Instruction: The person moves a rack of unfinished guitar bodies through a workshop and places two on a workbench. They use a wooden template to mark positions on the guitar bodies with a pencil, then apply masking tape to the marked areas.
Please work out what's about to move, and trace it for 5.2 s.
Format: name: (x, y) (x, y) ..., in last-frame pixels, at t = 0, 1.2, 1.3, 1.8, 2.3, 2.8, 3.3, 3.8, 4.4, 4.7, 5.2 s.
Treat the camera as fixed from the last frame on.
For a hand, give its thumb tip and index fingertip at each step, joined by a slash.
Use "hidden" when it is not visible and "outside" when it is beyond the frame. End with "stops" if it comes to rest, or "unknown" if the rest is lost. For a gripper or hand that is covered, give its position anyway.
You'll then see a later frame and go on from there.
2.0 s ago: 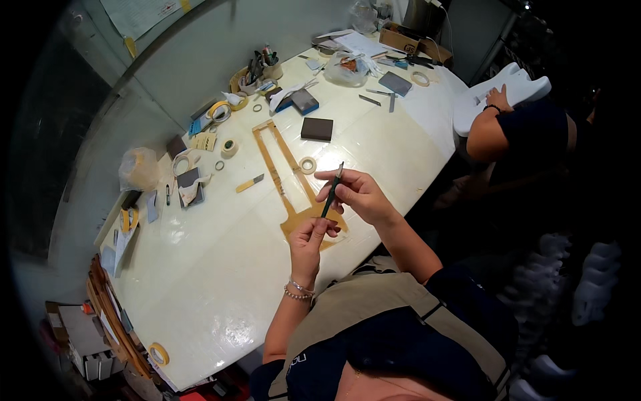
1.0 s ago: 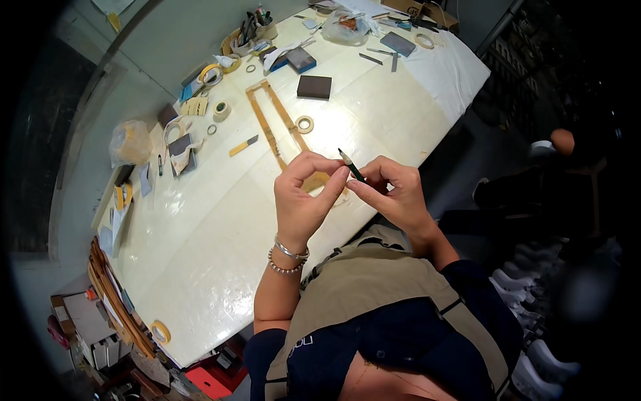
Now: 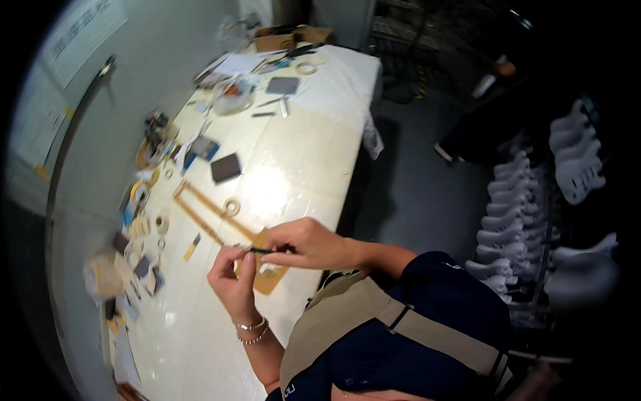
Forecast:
green pencil: (258, 251) (306, 241) (305, 242) (307, 244) (305, 239) (303, 239) (317, 235) (324, 235) (328, 237) (322, 234) (314, 236)
left hand: (252, 253)/(249, 253) (295, 243)/(292, 246) (295, 243)/(292, 247) (296, 242)/(293, 242) (297, 241)/(292, 244) (293, 239)/(292, 243) (307, 234)/(307, 235) (315, 238)/(312, 234) (312, 236)/(313, 235) (306, 236)/(306, 237) (305, 238)/(300, 243)
right hand: (268, 260)/(277, 251) (313, 251)/(322, 243) (313, 252)/(322, 243) (314, 256)/(321, 252) (315, 251)/(319, 250) (313, 252)/(308, 244) (327, 243)/(320, 241) (333, 245)/(324, 244) (336, 231)/(333, 256) (331, 230)/(338, 253) (325, 230)/(317, 250)

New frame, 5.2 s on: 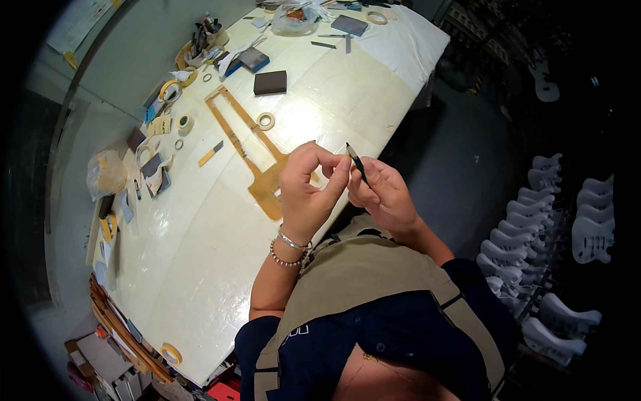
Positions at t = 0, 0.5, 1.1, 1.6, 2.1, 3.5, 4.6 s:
green pencil: (358, 163) (352, 157) (327, 171) (252, 239) (275, 224) (292, 151) (215, 260)
yellow-handled blade: (210, 153) (210, 153) (210, 153) (210, 153) (210, 153) (210, 153) (219, 272)
left hand: (347, 162)/(340, 167) (346, 163)/(342, 164) (321, 166)/(324, 171) (240, 233)/(254, 229) (240, 260)/(245, 244) (261, 268)/(262, 260) (270, 287)/(268, 279)
right hand: (370, 161)/(355, 180) (356, 168)/(356, 169) (337, 178)/(330, 175) (262, 244)/(257, 235) (266, 216)/(255, 223) (293, 163)/(285, 148) (212, 263)/(211, 265)

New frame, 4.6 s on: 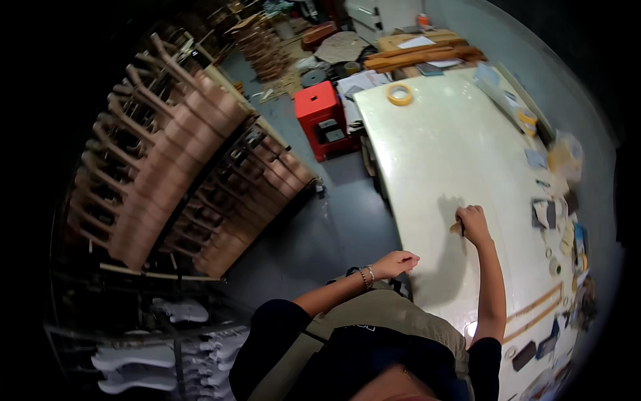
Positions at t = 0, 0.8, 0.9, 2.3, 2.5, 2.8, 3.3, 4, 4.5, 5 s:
green pencil: (462, 226) (415, 220) (410, 216) (410, 234) (489, 321) (516, 324) (484, 298) (496, 269) (491, 305) (478, 346)
yellow-brown marking template: (524, 318) (524, 318) (524, 318) (524, 318) (524, 318) (524, 318) (524, 318) (524, 318) (524, 318) (504, 324)
yellow-handled blade: (455, 228) (458, 217) (458, 217) (458, 217) (458, 217) (458, 217) (458, 217) (456, 219) (480, 209) (487, 186)
unfinished small guitar: hidden (216, 102) (218, 98) (377, 215) (414, 203) (412, 163) (418, 158) (445, 146) stops
unfinished small guitar: hidden (210, 117) (213, 114) (403, 228) (462, 302) (475, 309) (442, 304) (453, 281) (466, 256) (466, 245)
left hand: (413, 260)/(417, 259) (194, 84)/(188, 86) (194, 77)/(189, 82) (391, 201)/(419, 170) (453, 122)/(476, 110) (477, 117)/(474, 127) (471, 164)/(467, 169) (449, 214)/(460, 223) (477, 200)/(481, 200) (433, 226)/(438, 215)
right hand: (461, 221)/(461, 220) (415, 206)/(411, 209) (410, 204)/(406, 206) (390, 223)/(421, 210) (494, 287)/(506, 279) (526, 302)/(520, 293) (486, 284)/(478, 281) (499, 262)/(491, 262) (495, 294)/(500, 300) (470, 341)/(487, 336)

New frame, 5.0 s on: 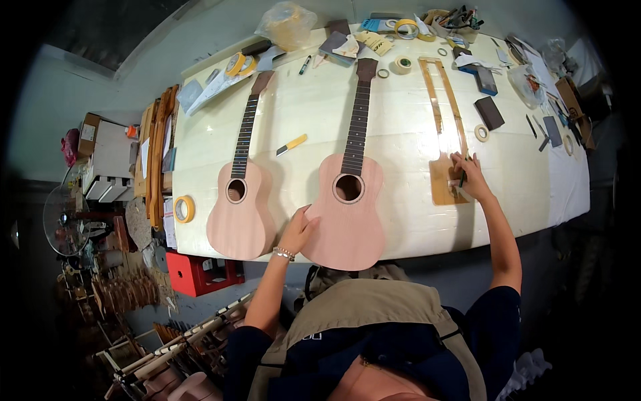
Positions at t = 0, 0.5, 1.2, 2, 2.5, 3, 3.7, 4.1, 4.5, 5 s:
green pencil: (464, 174) (453, 194) (385, 218) (375, 247) (411, 228) (434, 204) (289, 192) (297, 223) (286, 242) (292, 227)
yellow-brown marking template: (449, 145) (436, 173) (359, 199) (358, 209) (361, 207) (358, 203) (248, 190) (247, 206) (256, 208) (256, 206)
unfinished small guitar: (237, 185) (237, 185) (237, 185) (237, 185) (237, 185) (237, 185) (253, 188) (259, 191) stops
unfinished small guitar: (349, 183) (363, 187) stops
left hand: (317, 221)/(309, 207) (339, 234)/(324, 217) (362, 277)/(348, 237) (361, 275)/(348, 239) (362, 275)/(347, 239) (225, 227)/(205, 212) (275, 270)/(244, 237) (274, 267)/(258, 241) stops
right hand: (456, 182)/(455, 163) (433, 208)/(439, 184) (370, 229)/(368, 213) (361, 245)/(361, 241) (395, 219)/(391, 220) (407, 202)/(419, 213) (271, 209)/(267, 190) (273, 226)/(265, 210) (264, 240)/(260, 235) (264, 224)/(266, 224)

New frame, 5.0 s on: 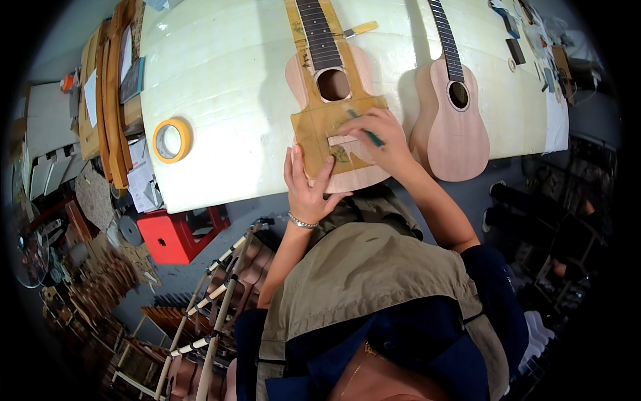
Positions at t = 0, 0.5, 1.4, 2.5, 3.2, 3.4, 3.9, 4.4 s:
green pencil: (369, 132) (459, 113) hidden hidden hidden hidden (503, 85) (503, 85)
yellow-brown marking template: (334, 102) (395, 80) (500, 84) stops
yellow tape roll: (171, 140) (171, 140) (171, 140) (171, 140) (143, 48) outside outside outside
thin yellow tape roll: hidden hidden outside outside (491, 53) (501, 75) (502, 111) (498, 108)
left hand: (352, 191)/(329, 157) (328, 190)/(303, 152) (388, 176)/(375, 152) (399, 94)/(389, 64) (163, 45)/(154, 49) outside outside outside
right hand: (355, 128)/(353, 127) (425, 97)/(437, 112) (500, 82)/(497, 77) outside (509, 65)/(498, 51) (518, 90)/(510, 74) (514, 126)/(511, 113) (510, 124)/(507, 113)

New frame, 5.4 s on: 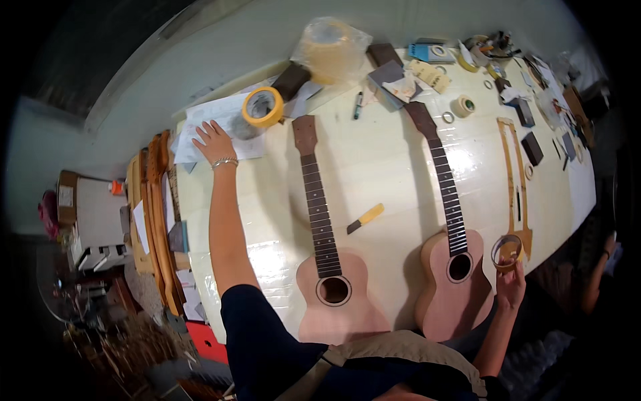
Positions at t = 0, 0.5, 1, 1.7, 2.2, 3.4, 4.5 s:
yellow tape roll: (262, 104) (259, 101) (402, 86) (480, 134) (482, 140) stops
stack of yellow tape rolls: (263, 113) (260, 108) (411, 93) (476, 142) (478, 147) stops
thin yellow tape roll: (507, 253) (508, 258) (512, 246) (513, 156) (486, 134) stops
cream masking tape roll: hidden hidden hidden (562, 86) (562, 86) (539, 65) (541, 324)
left hand: (225, 138)/(216, 122) (266, 120)/(261, 116) (404, 117)/(399, 113) (468, 166)/(474, 139) (442, 194)/(423, 165) (428, 203)/(422, 169) (492, 306)/(492, 298)
right hand: (517, 264)/(517, 253) (516, 268)/(517, 256) (517, 255)/(517, 244) (510, 178)/(514, 167) (512, 145)/(513, 133) (534, 65)/(532, 62) (512, 303)/(510, 296)

